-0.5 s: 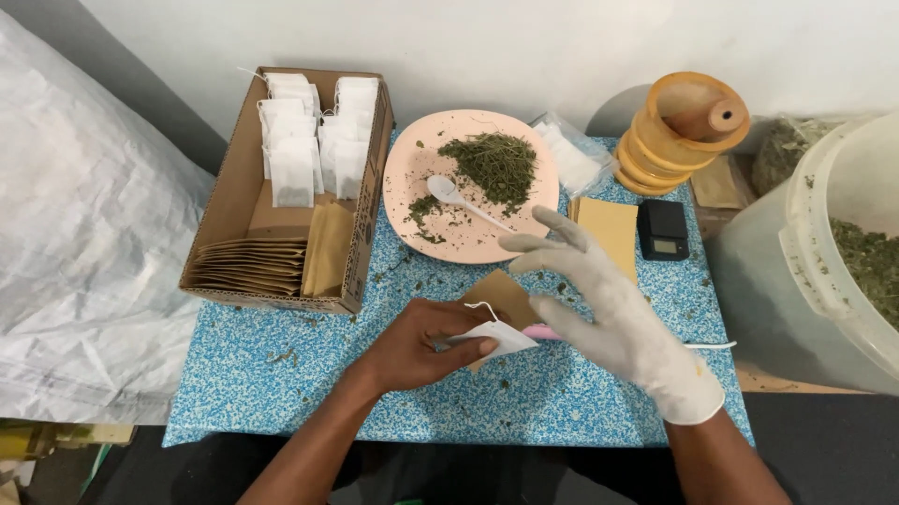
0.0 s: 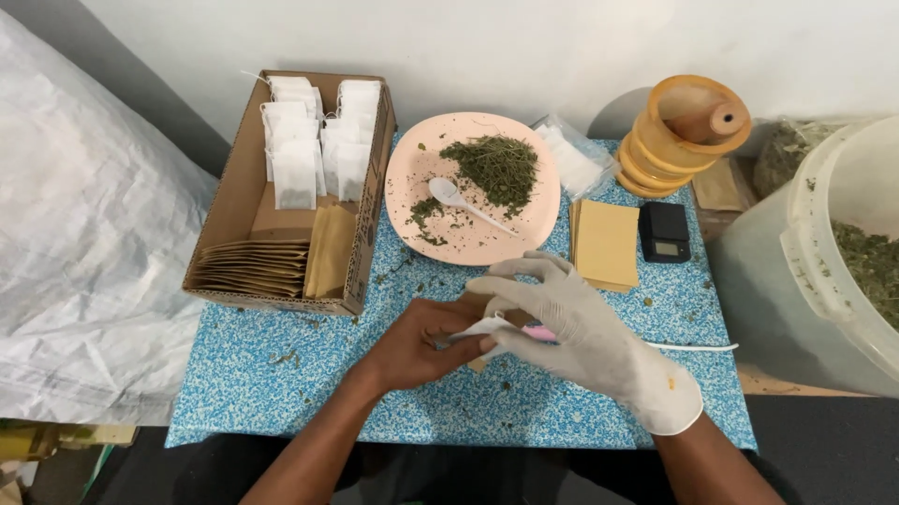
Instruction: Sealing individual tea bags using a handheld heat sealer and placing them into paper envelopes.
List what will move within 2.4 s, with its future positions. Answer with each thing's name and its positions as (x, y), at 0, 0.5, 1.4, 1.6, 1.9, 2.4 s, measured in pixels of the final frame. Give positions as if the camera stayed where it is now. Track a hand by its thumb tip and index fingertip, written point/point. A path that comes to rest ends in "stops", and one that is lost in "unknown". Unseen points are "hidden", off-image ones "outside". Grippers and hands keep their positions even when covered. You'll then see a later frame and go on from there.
white tea bag with string: (490, 332) (484, 335) (563, 270) (521, 308) (507, 352) (510, 379)
brown paper envelope: (489, 313) (480, 304) (467, 308) (464, 315) (465, 321) (464, 354)
left hand: (494, 345)/(502, 351) (482, 335)/(496, 336) (466, 320)/(475, 322) (466, 320)/(466, 335) (466, 319)/(438, 339) (478, 321)/(467, 326)
right hand: (493, 329)/(467, 288) (499, 319)/(469, 302) (558, 282)/(546, 278) (500, 326)/(500, 322) (499, 317)/(500, 335) (481, 344)/(500, 358)

